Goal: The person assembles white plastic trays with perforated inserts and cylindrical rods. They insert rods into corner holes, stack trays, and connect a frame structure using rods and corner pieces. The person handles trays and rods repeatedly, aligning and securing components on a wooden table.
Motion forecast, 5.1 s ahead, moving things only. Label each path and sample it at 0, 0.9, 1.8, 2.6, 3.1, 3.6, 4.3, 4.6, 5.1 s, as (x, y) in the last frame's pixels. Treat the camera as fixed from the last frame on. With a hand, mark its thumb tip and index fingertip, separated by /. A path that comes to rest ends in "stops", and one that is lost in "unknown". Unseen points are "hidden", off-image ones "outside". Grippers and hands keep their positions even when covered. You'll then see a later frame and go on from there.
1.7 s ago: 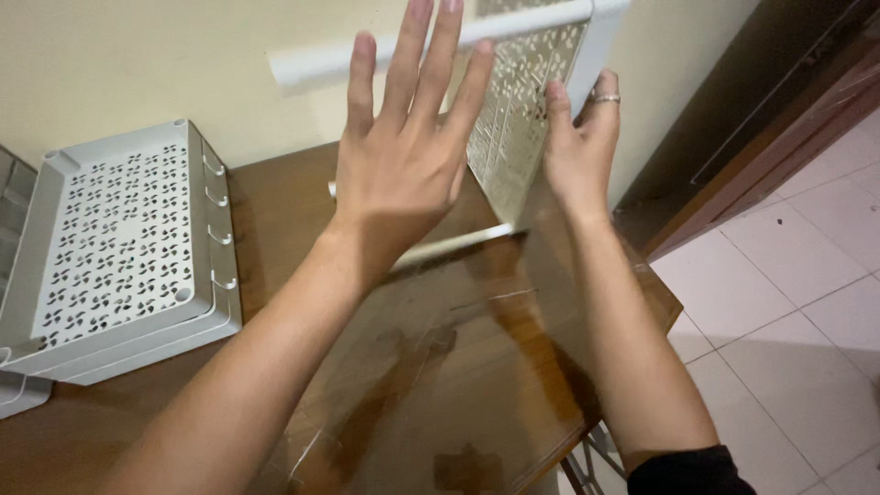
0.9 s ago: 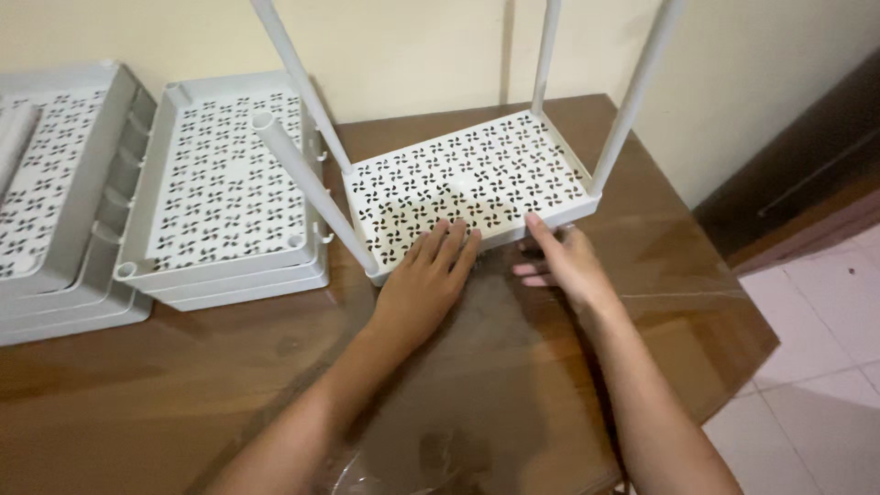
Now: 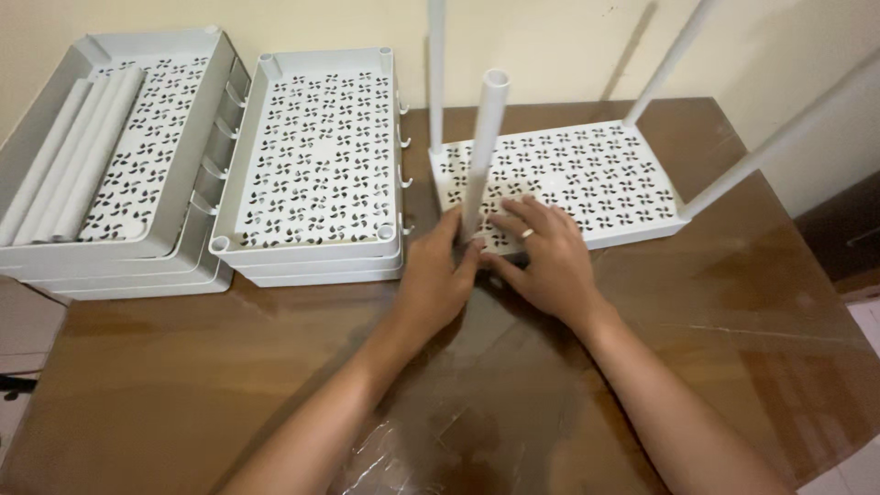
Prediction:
white plastic rod: (483, 154) (496, 145) (506, 133) (507, 128) (491, 138) (448, 187) (447, 235) (450, 231) (470, 243)
white plastic rod: (784, 138) (707, 159) (707, 159) (707, 159) (707, 159) (707, 159) (707, 159) (707, 159) (840, 123)
white plastic rod: (436, 69) (454, 78) (454, 78) (454, 78) (454, 78) (454, 78) (454, 78) (454, 78) (470, 54)
white plastic rod: (670, 59) (666, 75) (666, 75) (666, 75) (666, 75) (666, 75) (666, 75) (666, 75) (698, 60)
left hand: (480, 242)/(470, 207) (480, 248)/(470, 196) (477, 247)/(472, 209) (482, 246)/(473, 202) (473, 234)/(458, 193) (474, 240)/(436, 174) (464, 251)/(451, 202) (473, 245)/(459, 196) (569, 263)/(571, 216)
right hand: (483, 257)/(491, 214) (484, 207)/(462, 199) (495, 197)/(476, 211) (518, 163)/(488, 182) (479, 178)/(479, 181) (455, 202)/(466, 225) (464, 214)/(468, 208) (472, 215)/(475, 204) (640, 200)/(659, 185)

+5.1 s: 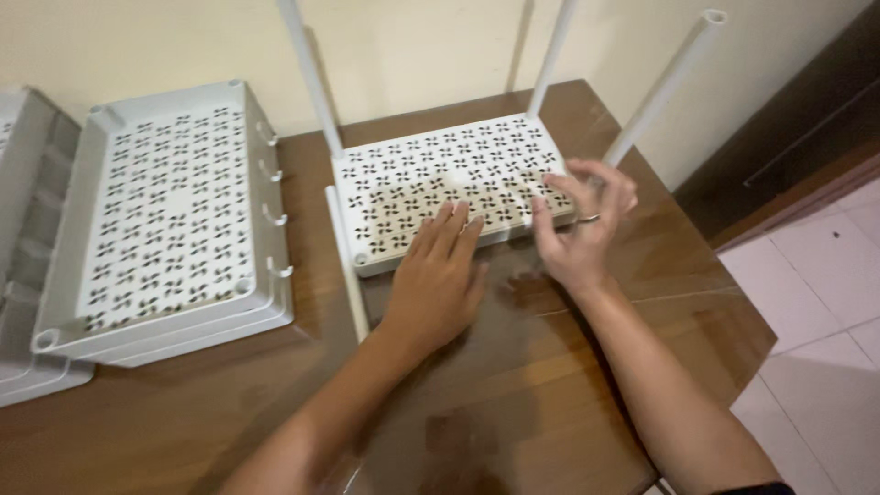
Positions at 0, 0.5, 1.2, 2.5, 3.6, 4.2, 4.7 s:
white plastic rod: (653, 107) (665, 108) (637, 122) (633, 132) (635, 128) (645, 127) (656, 125)
white plastic rod: (309, 71) (321, 75) (335, 82) (329, 87) (325, 83) (321, 73) (323, 71)
white plastic rod: (553, 52) (555, 67) (553, 84) (553, 94) (556, 91) (561, 85) (564, 84)
left hand: (481, 264)/(474, 217) (561, 240)/(556, 191) (562, 230)/(552, 187) (551, 224)/(552, 188) (553, 226)/(551, 191) stops
right hand: (536, 192)/(549, 175) (603, 160)/(637, 132) (606, 170)/(570, 180) (604, 166)/(576, 176) (603, 168)/(574, 179) (611, 173)/(577, 180) (629, 168)/(587, 172)

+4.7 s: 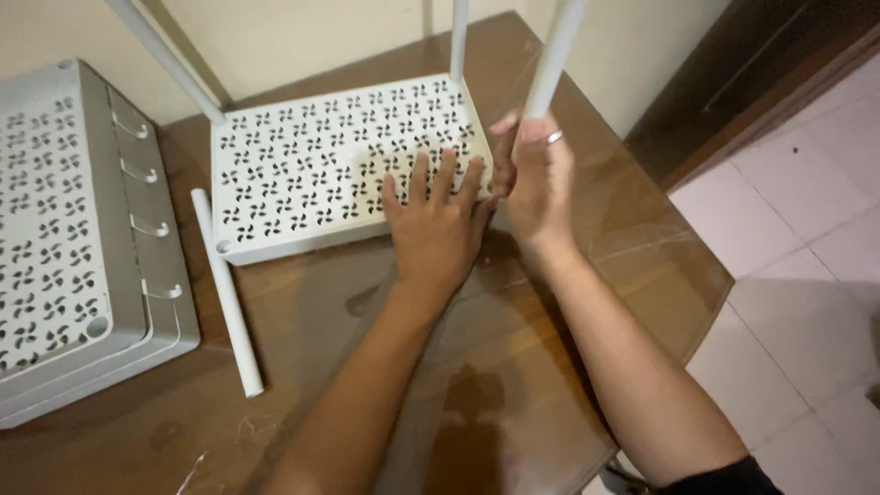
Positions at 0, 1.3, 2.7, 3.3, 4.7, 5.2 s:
shallow white perforated tray: (352, 164) (358, 169) (358, 169) (361, 166) (430, 178) (427, 181)
white plastic rod: (227, 292) (227, 292) (215, 291) (232, 264) stops
white plastic rod: (546, 80) (211, 288) (154, 327) (137, 253) stops
white plastic rod: (165, 58) (177, 64) (177, 64) (185, 64) (260, 82) (260, 87)
white plastic rod: (459, 37) (443, 24) (443, 24) (453, 22) (461, 11) (455, 21)
left hand: (487, 204)/(474, 162) (262, 327)/(229, 278) (289, 353)/(264, 312) (304, 222)/(260, 195) (286, 101)/(306, 139) (283, 96)/(302, 146)
right hand: (538, 131)/(501, 138) (257, 287)/(255, 231) (269, 277)/(263, 252) (363, 182)/(378, 145) (323, 207)/(331, 193) (322, 210)/(330, 198)

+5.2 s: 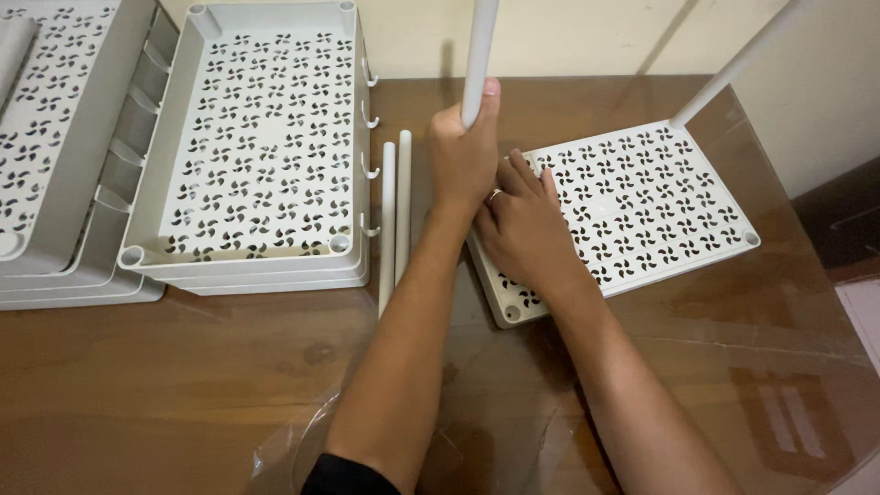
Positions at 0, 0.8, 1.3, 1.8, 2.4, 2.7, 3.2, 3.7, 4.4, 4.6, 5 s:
white plastic rod: (403, 223) (403, 223) (403, 223) (403, 223) (403, 223) (403, 223) (403, 223) (393, 236) (387, 260) (379, 254) (379, 244)
white plastic rod: (477, 69) (467, 63) (463, 58) (441, 49) (534, 52) (452, 105) (428, 185) (425, 214) (406, 237) stops
white plastic rod: (740, 60) (750, 50) (773, 38) (819, 11) (844, 13) (787, 64) stops
left hand: (492, 84)/(483, 138) (482, 83)/(479, 134) (480, 86)/(480, 132) (468, 81)/(475, 134) (546, 100)/(530, 118) (461, 149)/(448, 143) (435, 236)/(411, 184) (438, 263)/(429, 218) (405, 361)/(384, 286) (376, 356)/(383, 294) (368, 342)/(384, 299)
right hand: (478, 207)/(483, 196) (474, 213)/(485, 210) (474, 215)/(477, 196) (470, 214)/(478, 197) (464, 214)/(466, 172) (463, 216)/(465, 179) (455, 212)/(449, 174) (442, 236)/(433, 213) (425, 264)/(431, 231) (409, 271)/(406, 226) (396, 274)/(398, 229)

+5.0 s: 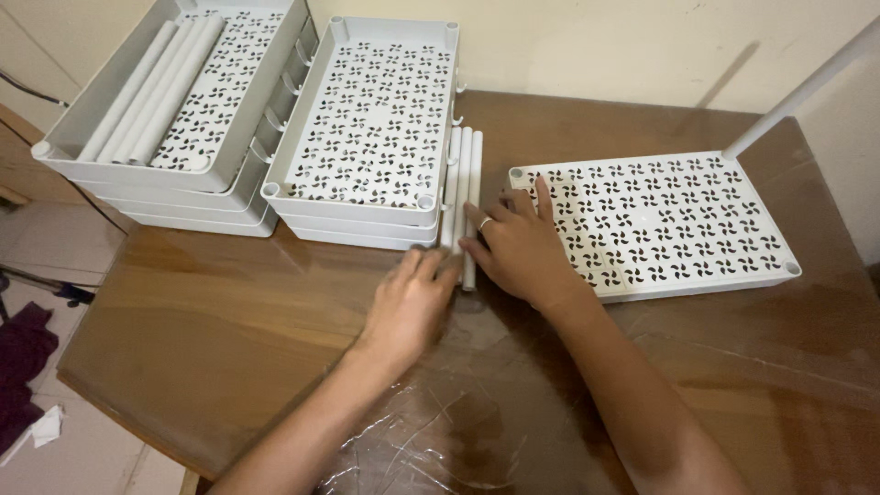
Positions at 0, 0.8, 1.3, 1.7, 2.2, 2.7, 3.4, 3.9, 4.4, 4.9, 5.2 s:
shallow white perforated tray: (649, 221) (649, 221) (649, 221) (649, 221) (642, 220) (637, 220) (608, 232) (602, 227) (612, 231) (620, 229) (622, 226)
white plastic rod: (450, 199) (452, 181) stops
white plastic rod: (462, 202) (463, 184) (460, 177) stops
white plastic rod: (473, 209) (474, 185) stops
white plastic rod: (808, 85) (808, 85) (808, 85) (808, 85) (800, 90) (859, 58) (821, 64) (814, 63) (821, 59) (842, 57) (838, 62)
left hand: (433, 292)/(453, 258) (432, 269)/(440, 252) (444, 276)/(446, 247) (448, 279)/(446, 244) (465, 262)/(473, 223) (628, 199)/(615, 152) (762, 130)/(751, 104) (837, 72)/(795, 115) (844, 65)/(794, 114) (851, 68)/(807, 118) (855, 66)/(809, 114)
right hand: (464, 242)/(470, 206) (462, 264)/(477, 204) (464, 253)/(477, 203) (464, 250)/(476, 203) (484, 231)/(488, 182) (690, 141)/(714, 116) (731, 168)/(748, 150) (710, 182)/(739, 169) (717, 183)/(744, 166) (718, 182)/(743, 172) (722, 179)/(740, 174)

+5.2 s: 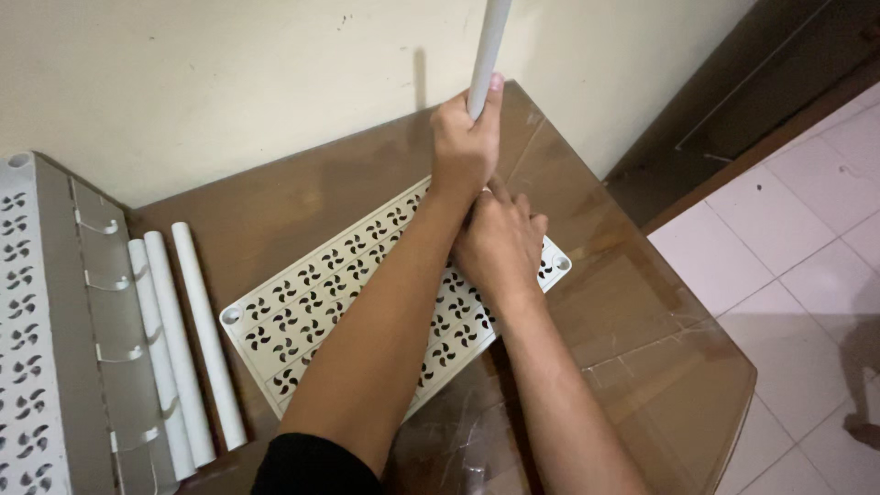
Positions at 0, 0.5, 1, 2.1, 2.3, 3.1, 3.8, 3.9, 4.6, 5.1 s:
shallow white perforated tray: (395, 296) (394, 299) (390, 300) (432, 279) (421, 298) stops
white plastic rod: (208, 334) (208, 334) (208, 334) (208, 334) (208, 334) (208, 334) (208, 334) (208, 334) (167, 337) (157, 340)
white plastic rod: (483, 76) (462, 77) (475, 77) (252, 190) (201, 278) (164, 381) (161, 415) (171, 397) (173, 343) (175, 336)
left hand: (496, 78)/(489, 129) (479, 68)/(478, 124) (475, 74)/(481, 117) (287, 235)/(287, 233) (235, 317)/(223, 292) (220, 421)/(194, 371) (173, 456)/(195, 428) (213, 454)/(214, 428) (233, 453)/(202, 399) (227, 454)/(197, 392)
right hand: (450, 220)/(466, 203) (456, 221)/(469, 198) (451, 225)/(463, 203) (438, 219)/(461, 184) (303, 286)/(308, 240) (243, 392)/(224, 355) (242, 387)/(241, 373) (232, 398)/(234, 376) (242, 395)/(214, 358) (242, 396)/(211, 355)

